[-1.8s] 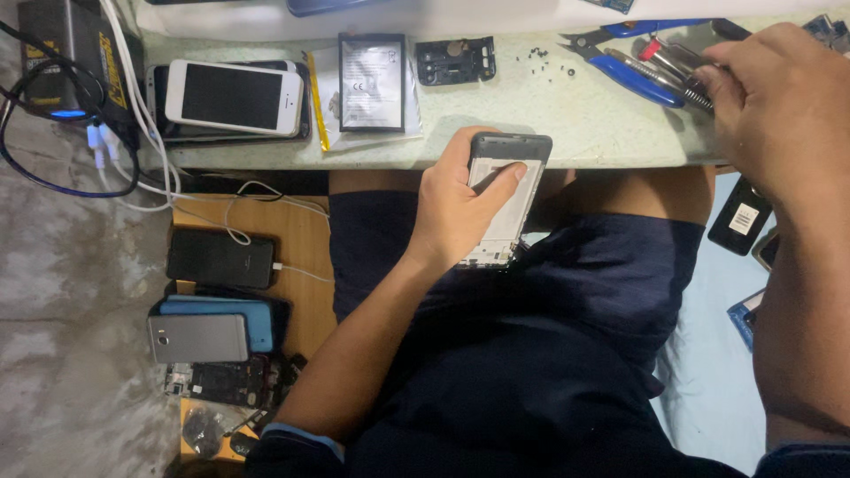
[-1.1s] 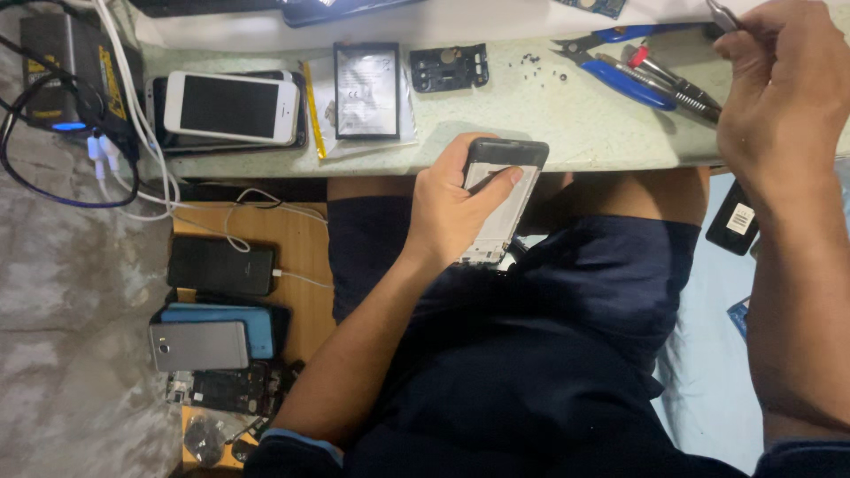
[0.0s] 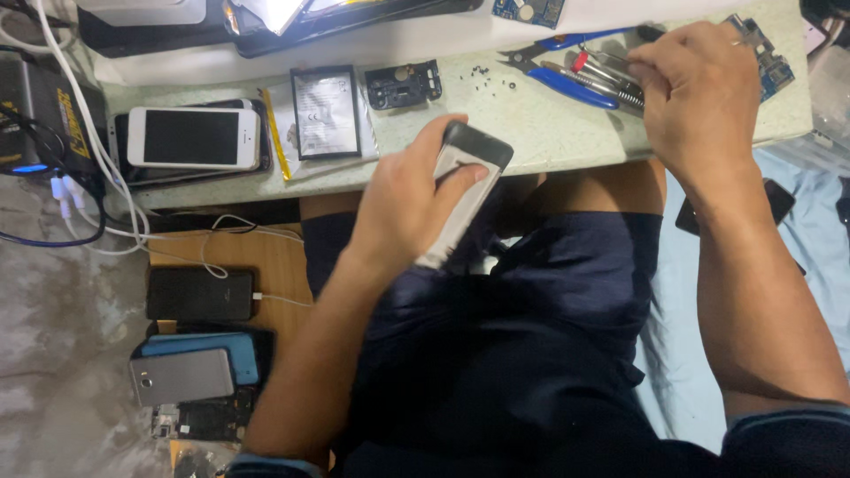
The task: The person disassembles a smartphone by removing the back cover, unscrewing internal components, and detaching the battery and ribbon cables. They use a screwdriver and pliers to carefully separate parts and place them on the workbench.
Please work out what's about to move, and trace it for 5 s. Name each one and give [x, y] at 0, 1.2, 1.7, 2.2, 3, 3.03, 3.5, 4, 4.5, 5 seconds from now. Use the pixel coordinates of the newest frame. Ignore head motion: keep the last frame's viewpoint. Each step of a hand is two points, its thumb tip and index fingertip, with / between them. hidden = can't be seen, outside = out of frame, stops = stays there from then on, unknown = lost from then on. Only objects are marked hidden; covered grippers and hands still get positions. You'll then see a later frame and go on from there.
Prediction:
opened smartphone chassis with orange ribbon cable: [458, 202] [481, 174] stops
red-capped precision screwdriver: [610, 76] [604, 116] [578, 130] [547, 129] [531, 120] [534, 115] [546, 112] [530, 132] [549, 120] [606, 124]
black plastic phone end cover: [479, 143] [503, 153] stops
left hand: [482, 169]/[462, 124] [495, 202]/[485, 117] [499, 203]/[483, 120] [500, 204]/[482, 122] [500, 202]/[477, 126] stops
right hand: [649, 80]/[639, 68] [591, 121]/[629, 77] [568, 128]/[592, 86] [525, 149]/[545, 122] [520, 143]/[511, 112] [518, 141]/[516, 110] [521, 137]/[527, 90] [525, 157]/[506, 114] [532, 148]/[532, 89] [587, 124]/[631, 106]

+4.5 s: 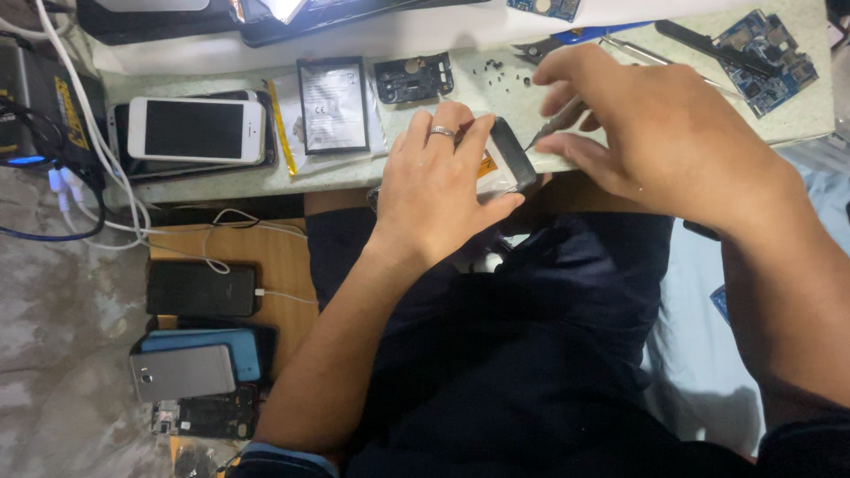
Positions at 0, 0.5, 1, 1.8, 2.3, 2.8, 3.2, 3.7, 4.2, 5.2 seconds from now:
red-capped precision screwdriver: [566, 116] [624, 120] [624, 143] [602, 111] [607, 120] [603, 117] [603, 108] [604, 113] [567, 122] [576, 113]
black plastic phone end cover: [513, 153] [516, 153] [514, 135] stops
left hand: [514, 199]/[485, 117] [517, 202]/[487, 120] [522, 181]/[481, 105] stops
right hand: [549, 144]/[552, 83] [605, 121]/[652, 103] [602, 145]/[656, 115] [574, 127]/[603, 86] [585, 126]/[620, 91] [580, 132]/[609, 93] [572, 126]/[602, 86] [576, 132]/[602, 95] [554, 143]/[554, 118] [558, 140]/[561, 93]

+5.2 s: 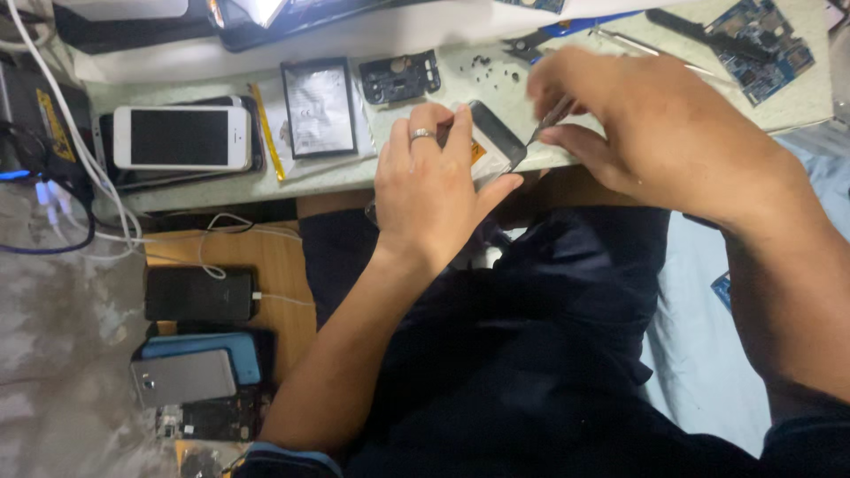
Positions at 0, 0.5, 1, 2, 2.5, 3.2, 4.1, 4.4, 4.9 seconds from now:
red-capped precision screwdriver: [558, 110] [569, 107] [570, 109] [606, 115] [590, 135] [535, 119] [532, 115] [512, 118] [510, 119]
black plastic phone end cover: [499, 133] [499, 132] [497, 131] [498, 135] [496, 137] [492, 135] [488, 136] [482, 133] [482, 134]
right hand: [542, 138]/[541, 91] [543, 132]/[561, 80] [550, 128]/[566, 81] [585, 123]/[617, 91] [574, 136]/[581, 126] [514, 131]/[531, 121] [505, 132]/[521, 126] [502, 138]/[517, 133] [502, 141]/[514, 129]

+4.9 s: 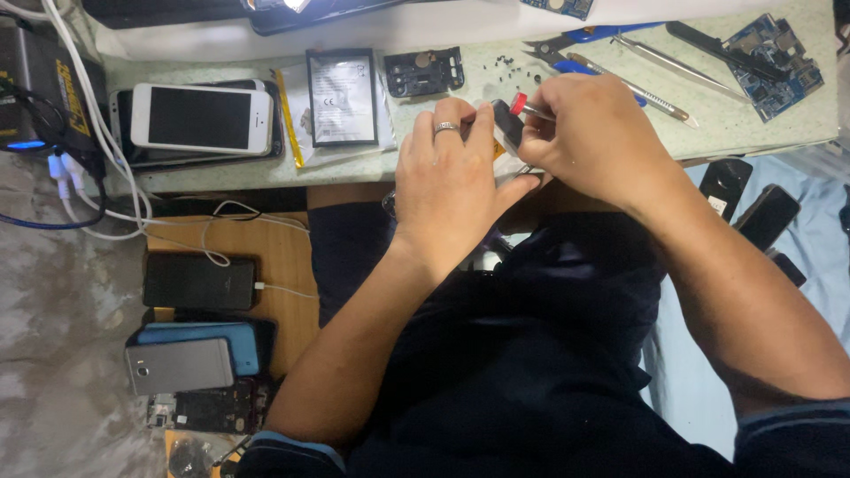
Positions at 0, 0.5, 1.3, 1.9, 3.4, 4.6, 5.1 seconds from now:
opened smartphone chassis with orange ribbon cable: [502, 157] [503, 157] [504, 160] [494, 162] [505, 209] [507, 257] [504, 253]
red-capped precision screwdriver: [537, 113] [558, 85] [653, 119] [568, 163] [560, 190] [557, 226] [560, 218]
black plastic phone end cover: [509, 126] [517, 133] [520, 134] [518, 131] [519, 180] [529, 193] [522, 189]
left hand: [531, 184]/[486, 109] [532, 183]/[486, 109] [534, 195]/[484, 110] [509, 194]/[488, 102] [507, 223]/[518, 167] [524, 231]/[533, 174] [515, 223]/[525, 170]
right hand: [527, 135]/[539, 124] [541, 106]/[553, 93] [681, 63]/[630, 114] [528, 165]/[552, 146] [528, 185]/[548, 158] [522, 211]/[556, 163] [536, 186]/[550, 160]

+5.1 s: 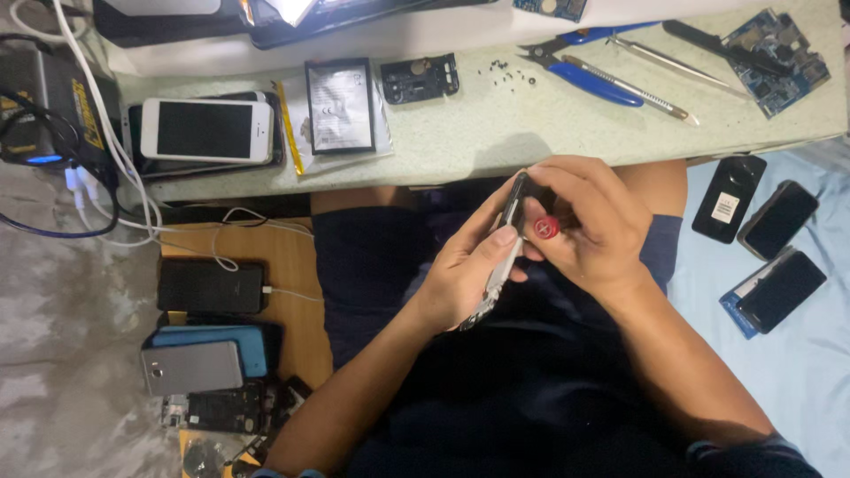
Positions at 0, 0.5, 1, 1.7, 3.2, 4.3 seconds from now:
opened smartphone chassis with orange ribbon cable: [497, 262] [509, 224] [511, 226] [515, 228] [502, 297] [494, 240]
red-capped precision screwdriver: [551, 227] [547, 233] [552, 242] [551, 249] [536, 299] [562, 246]
black plastic phone end cover: [514, 198] [517, 201] [520, 208] [525, 210] [511, 239] [497, 222]
left hand: [507, 231]/[520, 177] [514, 237]/[514, 178] [517, 240]/[520, 184] [521, 244]/[524, 186] [509, 253]/[541, 216] [504, 255]/[496, 192]
right hand: [527, 195]/[539, 169] [508, 206]/[537, 171] [514, 207]/[542, 176] [510, 220]/[543, 179] [505, 250]/[521, 220] [516, 248]/[508, 215]

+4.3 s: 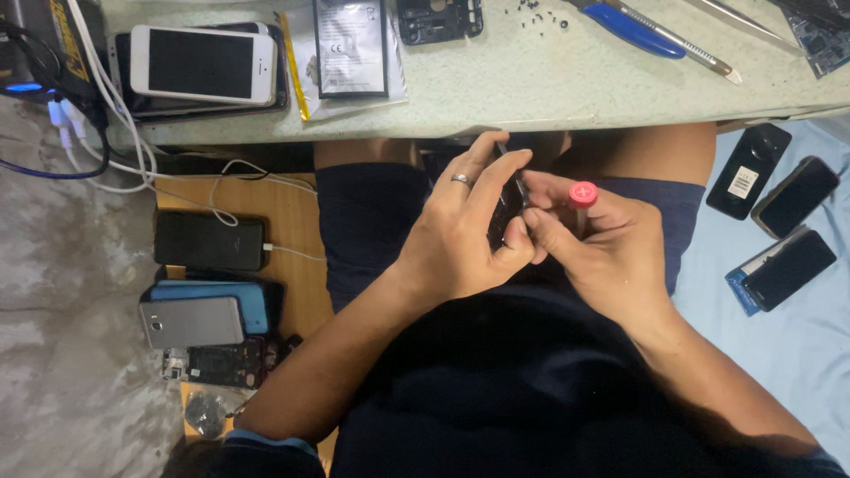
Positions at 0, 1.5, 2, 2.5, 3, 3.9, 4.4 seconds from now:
opened smartphone chassis with orange ribbon cable: [509, 206] [500, 228] [486, 265] [494, 270] [493, 270] [495, 266] [490, 260]
red-capped precision screwdriver: [582, 215] [547, 230] [549, 214] [547, 250] [533, 251] [582, 222] [583, 216]
black plastic phone end cover: [513, 186] [503, 209] [494, 199] [508, 209] [500, 206] [514, 216] [500, 209]
left hand: [518, 222]/[515, 151] [512, 246]/[506, 185] [467, 208]/[495, 176] [489, 216]/[510, 194] [487, 209]/[508, 191] [477, 214]/[498, 203] [462, 207]/[484, 196]
right hand: [531, 215]/[525, 180] [522, 241]/[517, 211] [503, 222]/[513, 182] [510, 224]/[523, 192] [513, 203]/[523, 179] [522, 230]/[529, 194] [525, 234]/[528, 194]

